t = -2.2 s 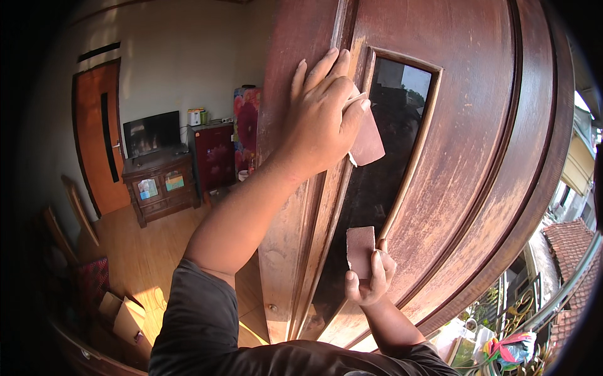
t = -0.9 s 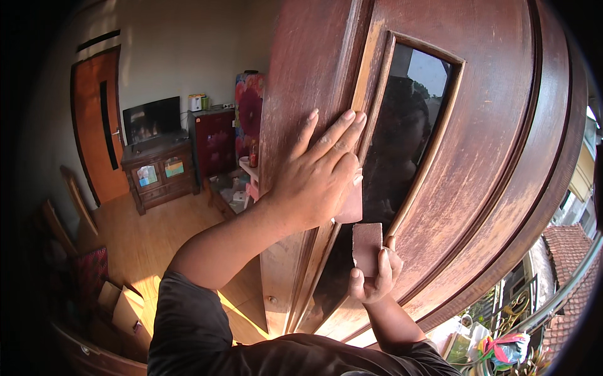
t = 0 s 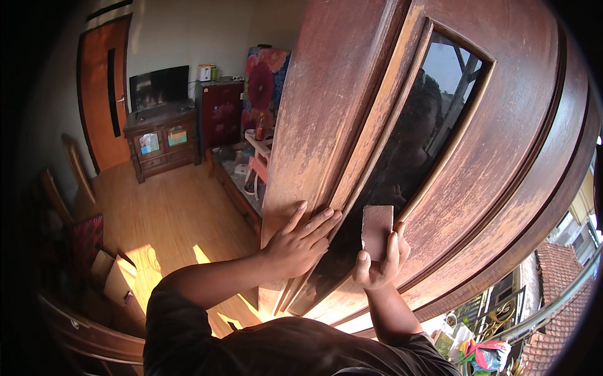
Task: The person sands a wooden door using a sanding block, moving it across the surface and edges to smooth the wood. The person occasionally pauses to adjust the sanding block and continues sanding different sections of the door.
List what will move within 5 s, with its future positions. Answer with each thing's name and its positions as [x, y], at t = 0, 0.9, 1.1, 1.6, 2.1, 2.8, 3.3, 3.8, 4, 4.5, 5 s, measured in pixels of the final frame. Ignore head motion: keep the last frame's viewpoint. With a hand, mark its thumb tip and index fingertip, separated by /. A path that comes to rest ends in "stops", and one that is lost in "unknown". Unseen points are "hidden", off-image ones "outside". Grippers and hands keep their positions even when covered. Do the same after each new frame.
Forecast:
folded reddish-brown sandpaper piece: [345, 207] [350, 162] [346, 156] [365, 110] [362, 124] hidden hidden hidden hidden hidden hidden
folded reddish-brown sandpaper piece: [377, 231] [375, 234] [376, 234] [379, 232] [345, 237] [339, 258] [337, 258] [338, 261] stops
left hand: [325, 251]/[314, 245] [362, 153]/[365, 139] [353, 185]/[362, 152] [384, 175]/[382, 112] [371, 175]/[377, 127] [387, 161]/[384, 100] [397, 168]/[384, 88] [395, 193]/[382, 108] unknown
right hand: [361, 253]/[395, 231] [359, 257]/[392, 236] [363, 254]/[394, 236] [362, 257]/[396, 236] [365, 238]/[373, 231] [343, 279]/[354, 244] [346, 282]/[355, 249] [344, 283]/[355, 250] stops

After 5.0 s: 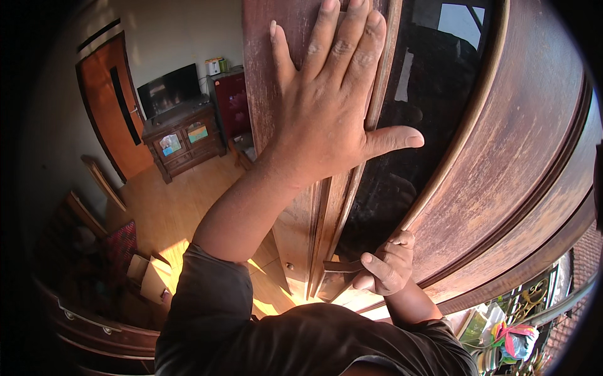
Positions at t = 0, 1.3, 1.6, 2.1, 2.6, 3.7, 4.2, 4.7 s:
left hand: [404, 147]/[369, 38] [398, 182]/[368, 69] [398, 212]/[370, 102] [398, 196]/[369, 86] [397, 183]/[367, 69] [399, 192]/[367, 88] [398, 200]/[369, 98] [402, 199]/[375, 89]

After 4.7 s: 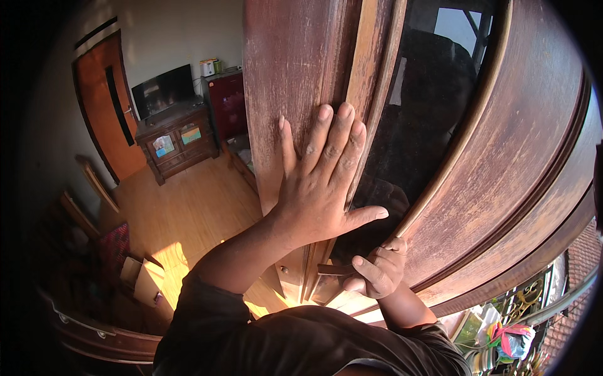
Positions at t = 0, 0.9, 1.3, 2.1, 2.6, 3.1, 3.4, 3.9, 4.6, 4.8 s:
folded reddish-brown sandpaper piece: [343, 145] [344, 150] [337, 152] [362, 32] [349, 60] [352, 48] [333, 151] [340, 133] [356, 43] [338, 132]
left hand: [401, 203]/[376, 92] [377, 217]/[351, 142] [367, 224]/[347, 156] [383, 173]/[358, 65] [384, 199]/[358, 92] [385, 187]/[355, 80] [385, 232]/[365, 131] [387, 219]/[367, 116] [383, 192]/[358, 85] [385, 237]/[361, 127]

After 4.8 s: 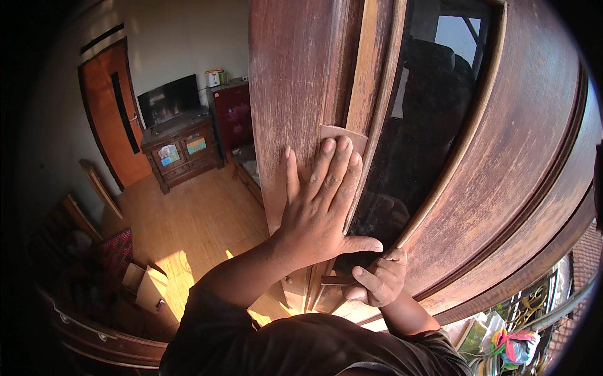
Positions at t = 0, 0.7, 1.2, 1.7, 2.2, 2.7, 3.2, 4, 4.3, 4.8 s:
folded reddish-brown sandpaper piece: [341, 147] [352, 79] [359, 33] [359, 51] [356, 85] [363, 93] [352, 125] [375, 46] [346, 186] [329, 219]
folded reddish-brown sandpaper piece: [339, 280] [339, 280] [338, 279] [339, 279] [339, 280] [339, 279] [340, 279] [338, 278] [338, 280] [349, 305]
right hand: [339, 298]/[353, 267] [339, 297]/[353, 265] [339, 296]/[354, 265] [339, 294]/[355, 264] [341, 294]/[354, 264] [339, 292]/[354, 264] [340, 294]/[354, 264] [338, 287]/[353, 261] [340, 286]/[355, 259] [384, 297]/[386, 258]

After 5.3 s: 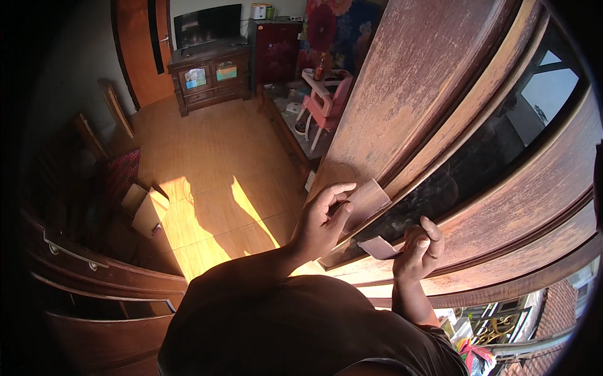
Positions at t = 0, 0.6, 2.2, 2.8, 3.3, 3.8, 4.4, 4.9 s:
folded reddish-brown sandpaper piece: [364, 203] [362, 248] [384, 324] [348, 337] [355, 348] [356, 337] [352, 354] [351, 355]
folded reddish-brown sandpaper piece: [379, 248] [381, 234] [391, 336] [364, 340] [370, 343] [369, 337] [362, 355] [371, 356]
left hand: [350, 208]/[352, 190] [364, 251]/[367, 245] [383, 326]/[385, 324] [359, 328]/[361, 330] [361, 341]/[365, 339] [358, 335]/[355, 329] [352, 353]/[353, 348] [348, 359]/[350, 354]
right hand: [420, 242]/[419, 220] [389, 238]/[400, 225] [374, 339]/[406, 344] [365, 349]/[377, 342] [367, 349]/[368, 347] [370, 357]/[382, 351] [354, 362]/[377, 354] [363, 358]/[363, 353]

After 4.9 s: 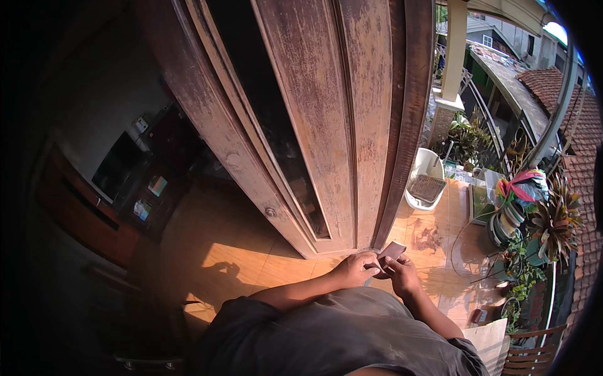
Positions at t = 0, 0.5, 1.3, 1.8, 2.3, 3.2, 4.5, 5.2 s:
folded reddish-brown sandpaper piece: [375, 266] [329, 258] [269, 243] [257, 243] [259, 231] [208, 167] [230, 160] [243, 102]
folded reddish-brown sandpaper piece: [391, 253] [357, 243] [270, 226] [258, 228] [255, 217] [193, 158] [233, 139] [201, 143]
left hand: [376, 270]/[375, 266] [346, 255]/[346, 254] [266, 239]/[267, 239] [254, 239]/[253, 239] [254, 227]/[253, 228] [200, 172]/[202, 169] [229, 161]/[227, 157] [206, 154]/[198, 145]
right hand: [386, 259]/[383, 257] [360, 257]/[374, 225] [226, 113]/[240, 74] [204, 14]/outside [223, 53]/[210, 31] [266, 154]/[259, 136] [231, 167]/[233, 153] [240, 112]/[245, 87]

